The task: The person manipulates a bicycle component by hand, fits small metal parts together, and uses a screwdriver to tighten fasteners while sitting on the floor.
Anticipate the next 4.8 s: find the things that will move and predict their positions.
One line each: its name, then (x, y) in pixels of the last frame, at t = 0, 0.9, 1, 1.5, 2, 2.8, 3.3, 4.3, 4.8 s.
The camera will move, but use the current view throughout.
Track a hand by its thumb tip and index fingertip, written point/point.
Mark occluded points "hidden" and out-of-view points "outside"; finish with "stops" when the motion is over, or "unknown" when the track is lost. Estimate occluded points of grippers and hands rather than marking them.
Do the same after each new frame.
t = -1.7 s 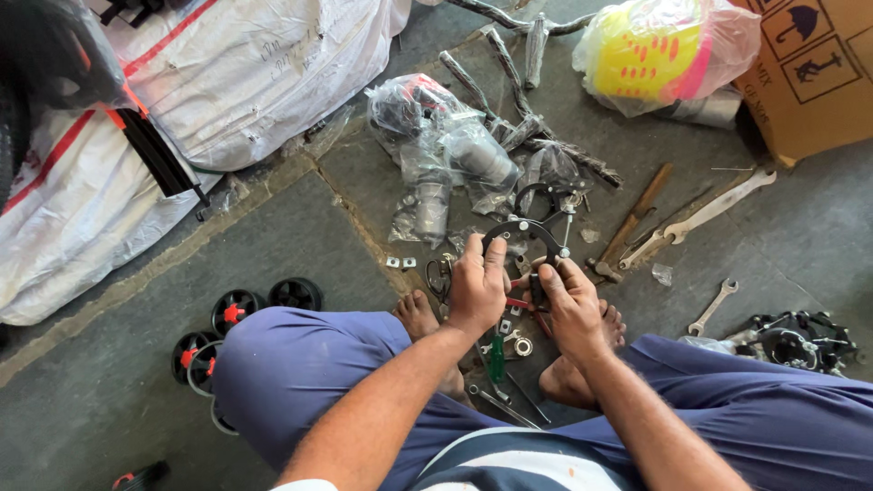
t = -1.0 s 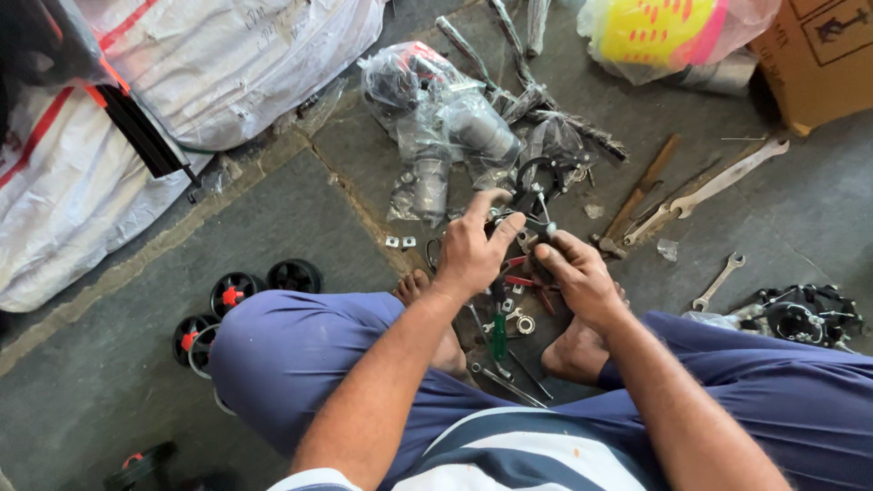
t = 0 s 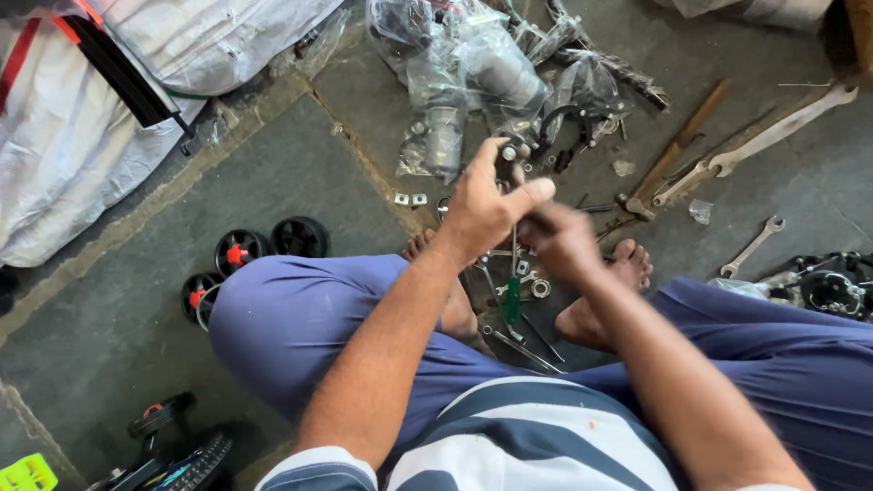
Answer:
black brake caliper: (510, 161) (525, 154) (525, 158) (548, 179) (565, 227) (578, 208) (577, 221) (569, 223) (565, 222)
small steel spanner: hidden hidden (552, 191) (573, 197) (594, 250) (619, 217) hidden hidden (643, 225)
left hand: (545, 185)/(525, 151) (548, 203)/(538, 133) (542, 206)/(540, 135) (553, 229)/(559, 150) (538, 259)/(578, 201) (565, 197)/(585, 208) (576, 196)/(585, 197) (580, 210)/(585, 211) (559, 190)/(578, 208)
right hand: (526, 229)/(523, 212) (513, 202)/(509, 183) (559, 179)/(555, 172) (565, 203)/(561, 206) (604, 255)/(602, 242) (600, 227)/(611, 196) (636, 224)/(603, 193) (610, 240)/(605, 221) (627, 231)/(635, 216)

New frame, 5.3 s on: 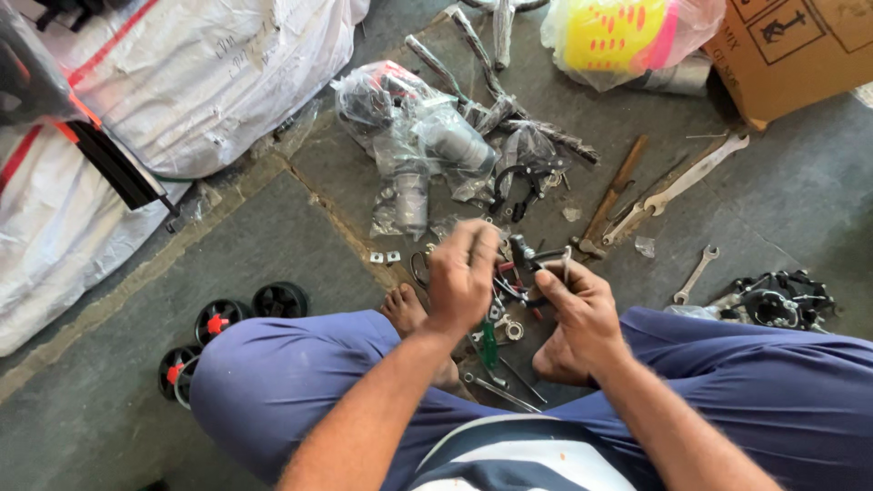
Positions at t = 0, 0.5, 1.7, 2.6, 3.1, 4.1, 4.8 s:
black brake caliper: (525, 265) (502, 273) (532, 293) (527, 286) stops
small steel spanner: (566, 266) (533, 282) (551, 297) (569, 297) (558, 278) (536, 290) hidden
left hand: (485, 229)/(486, 226) (497, 240)/(513, 273) (534, 267)/(540, 308) (518, 258)/(539, 287) (517, 258)/(534, 269) (520, 265)/(526, 268) (518, 256)/(526, 263)
right hand: (541, 273)/(535, 270) (539, 292)/(536, 289) (553, 316)/(556, 311) (537, 294)/(547, 271) (556, 301)/(553, 281) (544, 297)/(551, 292) (541, 271)/(527, 278)

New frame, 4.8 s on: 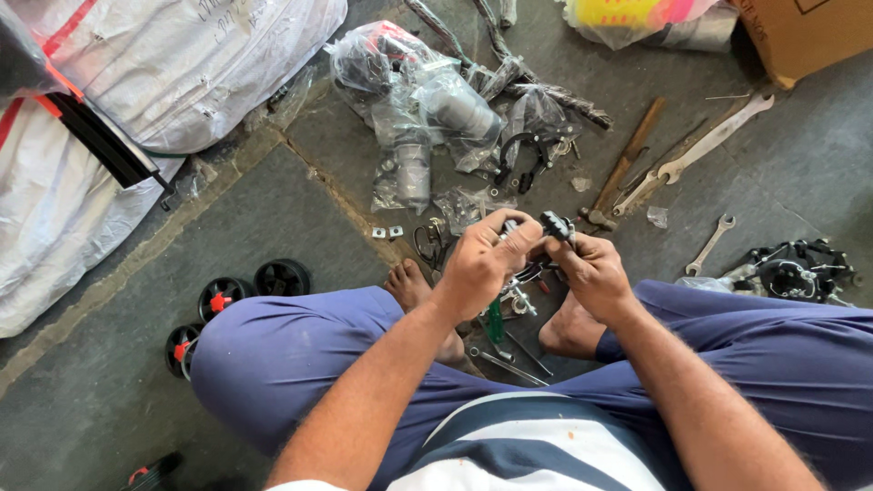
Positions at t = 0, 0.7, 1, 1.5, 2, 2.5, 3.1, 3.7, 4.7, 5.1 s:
black brake caliper: (532, 256) (534, 261) (559, 252) (534, 210) (530, 210) (531, 207) (474, 201) (466, 188) (464, 190) (437, 184)
small steel spanner: hidden hidden hidden (595, 235) (584, 231) (579, 227) (520, 261) hidden hidden hidden
green-handled screwdriver: (494, 306) (494, 306) (494, 306) (494, 306) (494, 306) (494, 306) (494, 306) (534, 262) (575, 324) (569, 307)
left hand: (528, 227)/(537, 235) (503, 210)/(521, 224) (557, 274)/(534, 221) (502, 213)/(502, 242) (494, 211)/(492, 243) (510, 209)/(497, 210) (476, 198)/(465, 188) (473, 191)/(456, 179) (474, 192)/(458, 185) (447, 189)/(435, 178)
right hand: (551, 244)/(537, 251) (550, 244)/(546, 254) (583, 214)/(570, 236) (572, 236)/(548, 235) (564, 242)/(538, 247) (557, 235)/(538, 245) (521, 267)/(527, 262) (553, 284)/(566, 258) (600, 352)/(601, 313) (588, 335)/(592, 306)

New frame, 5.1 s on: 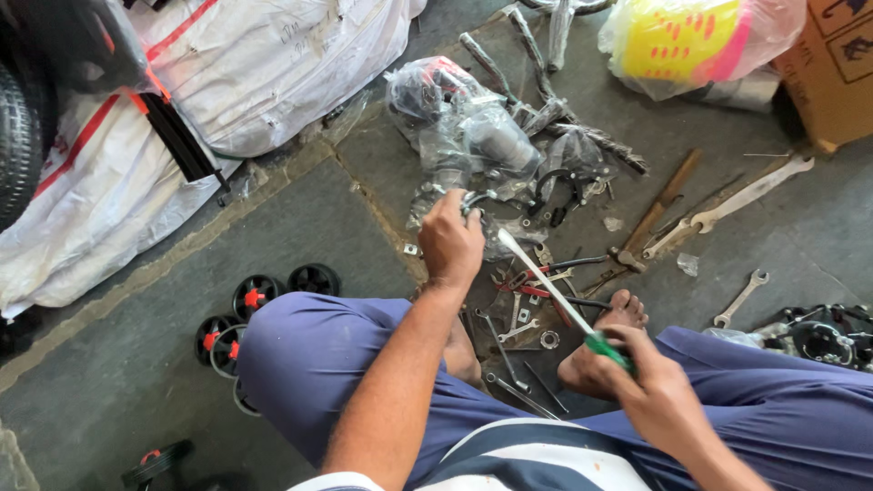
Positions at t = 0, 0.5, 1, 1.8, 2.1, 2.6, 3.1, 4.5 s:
black brake caliper: (472, 203) (553, 301) outside hidden hidden hidden hidden hidden
black brake caliper: (562, 190) (562, 190) (562, 190) (562, 190) (551, 182) (550, 198) (523, 206) (517, 219)
green-handled screwdriver: (589, 336) (500, 301) stops
left hand: (481, 209)/(471, 198) (544, 306)/(543, 297) (489, 315)/(489, 287) (574, 202)/(552, 142) (465, 185)/(440, 130) (448, 171)/(427, 128) (475, 240)/(489, 142) (526, 271)/(464, 180)
right hand: (605, 366)/(610, 339) (555, 321)/(562, 290) outside (800, 148)/(818, 130) (579, 188)/(574, 158) (563, 195)/(571, 189) (513, 184)/(506, 190) (544, 257)/(549, 251)

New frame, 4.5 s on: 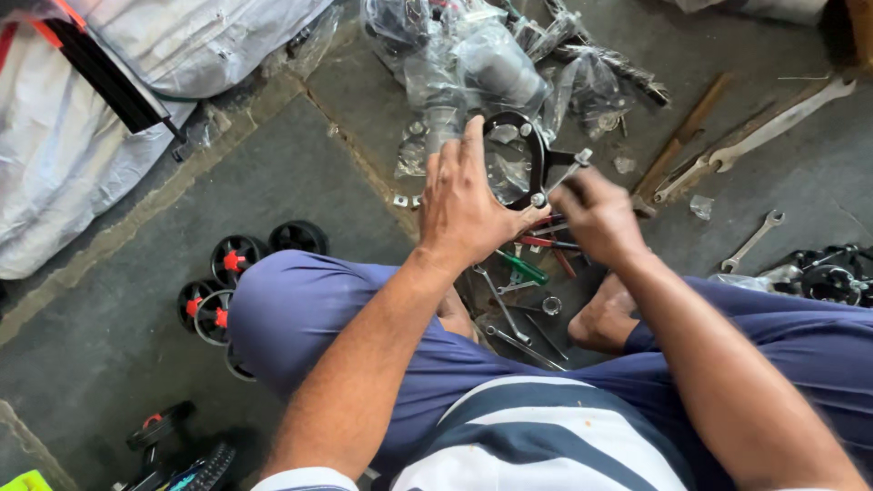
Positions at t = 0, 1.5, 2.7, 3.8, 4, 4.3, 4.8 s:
black brake caliper: (532, 157) (534, 182) (522, 172) (521, 161) (500, 167) (511, 156) (549, 182)
red-handled pliers: (540, 236) (623, 203) (610, 218) (591, 231) (556, 228) (526, 263) (529, 289)
left hand: (543, 213)/(474, 113) (537, 238)/(494, 162) (520, 221)/(474, 134) (477, 186)/(473, 106) (466, 181)/(458, 114) (508, 199)/(449, 114) (558, 221)/(533, 125)
right hand: (559, 199)/(564, 193) (615, 246)/(614, 229) (605, 257)/(609, 208) (579, 268)/(577, 245) (546, 253)/(538, 246) (538, 246)/(535, 248) (549, 200)/(547, 172)

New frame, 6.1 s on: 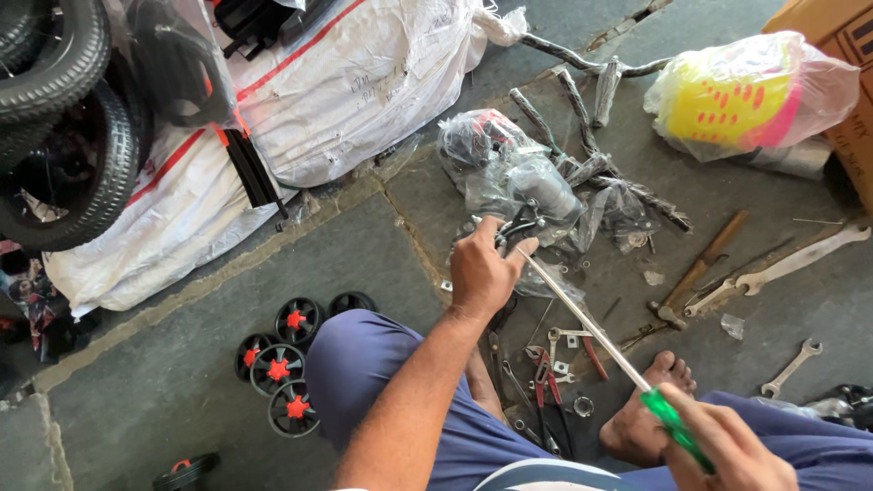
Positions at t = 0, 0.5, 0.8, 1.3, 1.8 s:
black brake caliper: (516, 228) (524, 237) (522, 231) (528, 240) (524, 241)
green-handled screwdriver: (647, 391) (636, 390) (635, 396) (636, 404) (629, 405)
right hand: (669, 436)/(670, 383) (655, 436)/(656, 389) (647, 447)/(650, 397) (656, 437)/(655, 400) (649, 435)/(649, 399)

